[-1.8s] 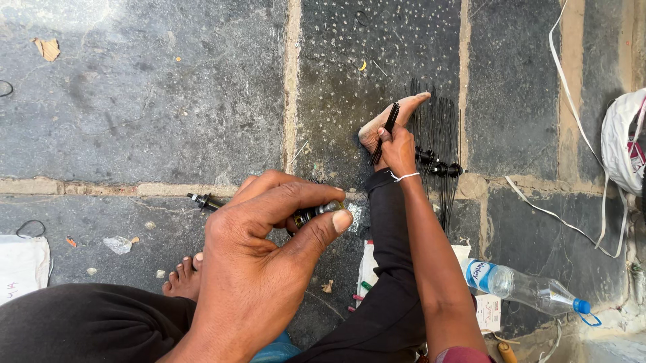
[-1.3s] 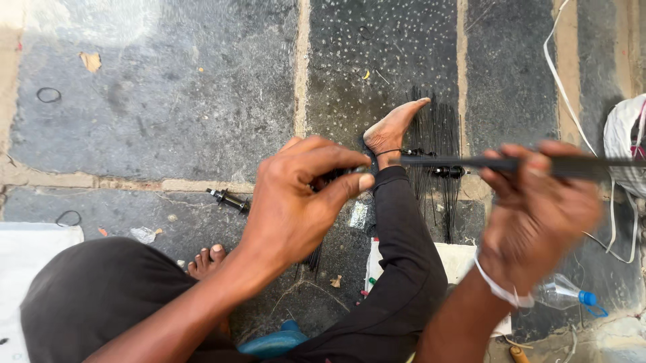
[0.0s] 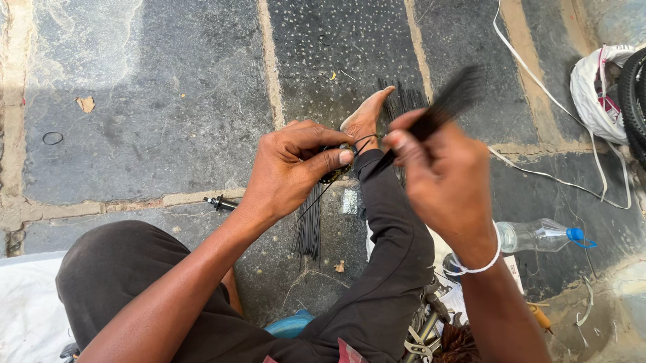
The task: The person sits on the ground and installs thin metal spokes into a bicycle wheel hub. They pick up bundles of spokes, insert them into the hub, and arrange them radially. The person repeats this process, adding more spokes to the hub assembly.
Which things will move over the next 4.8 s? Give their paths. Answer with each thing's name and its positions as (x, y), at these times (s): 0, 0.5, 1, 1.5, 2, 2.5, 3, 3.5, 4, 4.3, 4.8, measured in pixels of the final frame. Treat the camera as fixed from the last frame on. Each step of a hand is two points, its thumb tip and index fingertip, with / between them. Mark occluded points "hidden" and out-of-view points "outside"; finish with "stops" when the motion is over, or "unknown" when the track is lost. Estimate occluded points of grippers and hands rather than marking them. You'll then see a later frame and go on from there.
bundle of black spokes: (429, 121) (497, 116) (477, 106) (505, 101) (496, 105) (363, 128) (469, 85) (455, 75) (484, 77) (454, 85) (477, 78)
right hand: (391, 136)/(394, 131) (456, 111)/(458, 107) (434, 103)/(437, 101) (452, 96)/(467, 92) (444, 106)/(460, 101) (366, 124)/(381, 116) (424, 89)/(427, 84) (410, 81)/(412, 78) (436, 72)/(451, 68) (405, 83)/(417, 76) (437, 64)/(450, 58)

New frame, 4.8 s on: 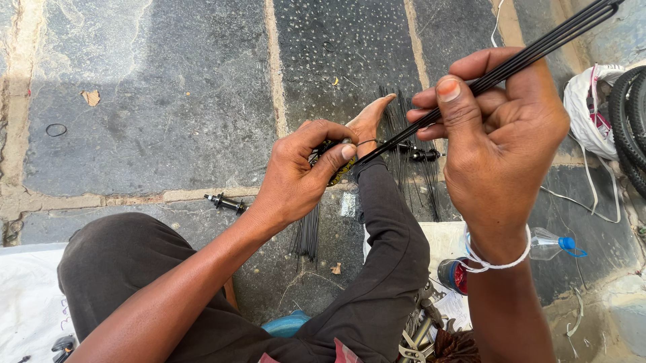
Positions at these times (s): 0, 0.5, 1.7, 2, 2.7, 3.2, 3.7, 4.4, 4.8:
bundle of black spokes: (485, 84) (415, 109) (400, 116) (486, 84) (479, 82) (449, 79) (449, 133) (421, 142) (426, 143)
right hand: (447, 70)/(459, 64) (397, 123)/(397, 114) (394, 124)/(392, 116) (448, 69)/(466, 69) (459, 60)/(460, 56) (412, 82)/(419, 74) (424, 117)/(427, 110) (402, 132)/(404, 120) (405, 132)/(408, 127)

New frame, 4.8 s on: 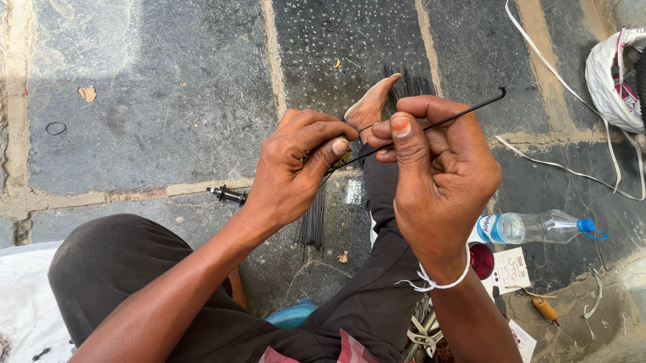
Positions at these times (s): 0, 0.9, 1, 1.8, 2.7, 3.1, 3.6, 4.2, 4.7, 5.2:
black bicycle wheel hub: (329, 156) (331, 155) (329, 153) (316, 113) (302, 133) (305, 141) (307, 141) (310, 141) stops
bundle of black spokes: (424, 129) (419, 141) (379, 150) hidden hidden hidden hidden hidden hidden hidden
bundle of black spokes: hidden hidden hidden hidden (500, 123) (468, 139) (428, 123) (427, 126) (469, 132) (388, 147)
left hand: (347, 143)/(354, 135) (348, 143)/(353, 133) (347, 140)/(350, 132) (334, 110)/(324, 104) (333, 120)/(322, 105) (336, 126)/(332, 117) stops
right hand: (400, 118)/(403, 111) (390, 126)/(391, 115) (357, 168)/(367, 142) (321, 195)/(327, 194) (472, 118)/(486, 116) (424, 132)/(439, 129) (381, 132)/(388, 123) (373, 139)/(375, 126) (410, 127)/(429, 127) (377, 143)/(378, 130)

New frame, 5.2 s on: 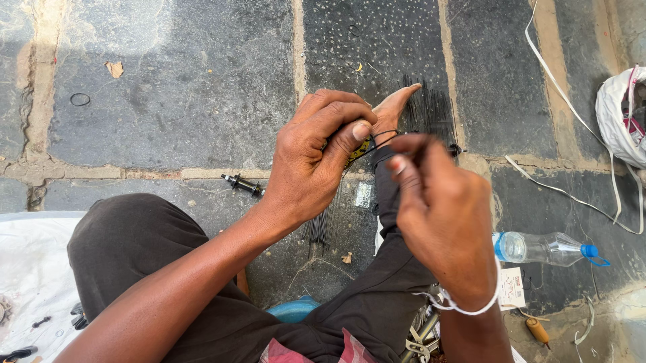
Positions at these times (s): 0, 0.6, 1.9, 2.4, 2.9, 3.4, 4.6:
bundle of black spokes: (419, 156) (500, 155) (498, 152) (414, 185) (512, 163) (512, 159) hidden
left hand: (370, 128)/(372, 118) (375, 135)/(371, 125) (374, 135)/(376, 130) (374, 133)/(367, 125) (378, 147)/(370, 134) (378, 138)/(379, 129) (369, 129)/(370, 123)
right hand: (408, 151)/(411, 138) (454, 133)/(483, 136) (461, 135)/(487, 133) (424, 155)/(431, 140) (486, 137)/(506, 144) (466, 140)/(484, 131) (365, 172)/(364, 173)

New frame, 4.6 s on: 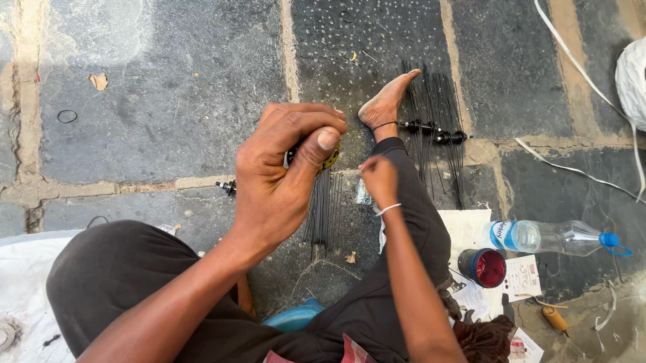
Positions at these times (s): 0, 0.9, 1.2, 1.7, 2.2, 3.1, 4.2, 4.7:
black bicycle wheel hub: (313, 157) (335, 132) (334, 143) (337, 160) (339, 163) (350, 176) (327, 191) (317, 195)
single black spoke: hidden hidden (402, 162) (513, 199) hidden hidden hidden hidden
left hand: (337, 133)/(340, 125) (350, 115)/(351, 117) (360, 124)/(362, 119) (363, 141)/(370, 137) (363, 142)/(371, 137) (362, 155)/(368, 153) (332, 171)/(350, 110) (275, 75)/(319, 92)
right hand: (364, 166)/(363, 166) (333, 200)/(341, 194) (428, 152)/(428, 145) (499, 187)/(512, 181) (396, 173)/(410, 144) (356, 171)/(379, 141) (381, 141)/(405, 124) (363, 224)/(348, 171)

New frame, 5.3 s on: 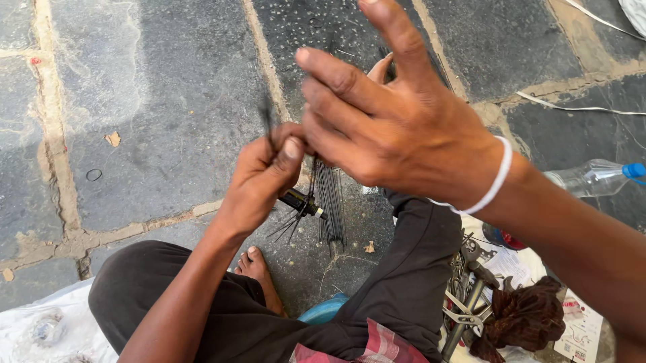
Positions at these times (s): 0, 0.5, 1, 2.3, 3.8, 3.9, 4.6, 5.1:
black bicycle wheel hub: (294, 199) (282, 187) (274, 180) (284, 197) (284, 204) (287, 188) (273, 164) (265, 171)
small bunch of black spokes: hidden hidden hidden hidden hidden hidden (331, 204) (347, 195)
left hand: (297, 141)/(322, 143) (224, 112)/(255, 143) (198, 105)/(237, 135) (203, 119)/(243, 158) (313, 153)/(296, 180) (300, 138)/(305, 155) (247, 112)/(254, 135) (226, 108)/(246, 136)
right hand: (334, 118)/(329, 110) (328, 214)/(335, 211) (298, 232)/(306, 226) (316, 219)/(309, 209) (346, 94)/(339, 83) (362, 98)/(358, 97) (326, 198)/(333, 195) (340, 184)/(345, 189)

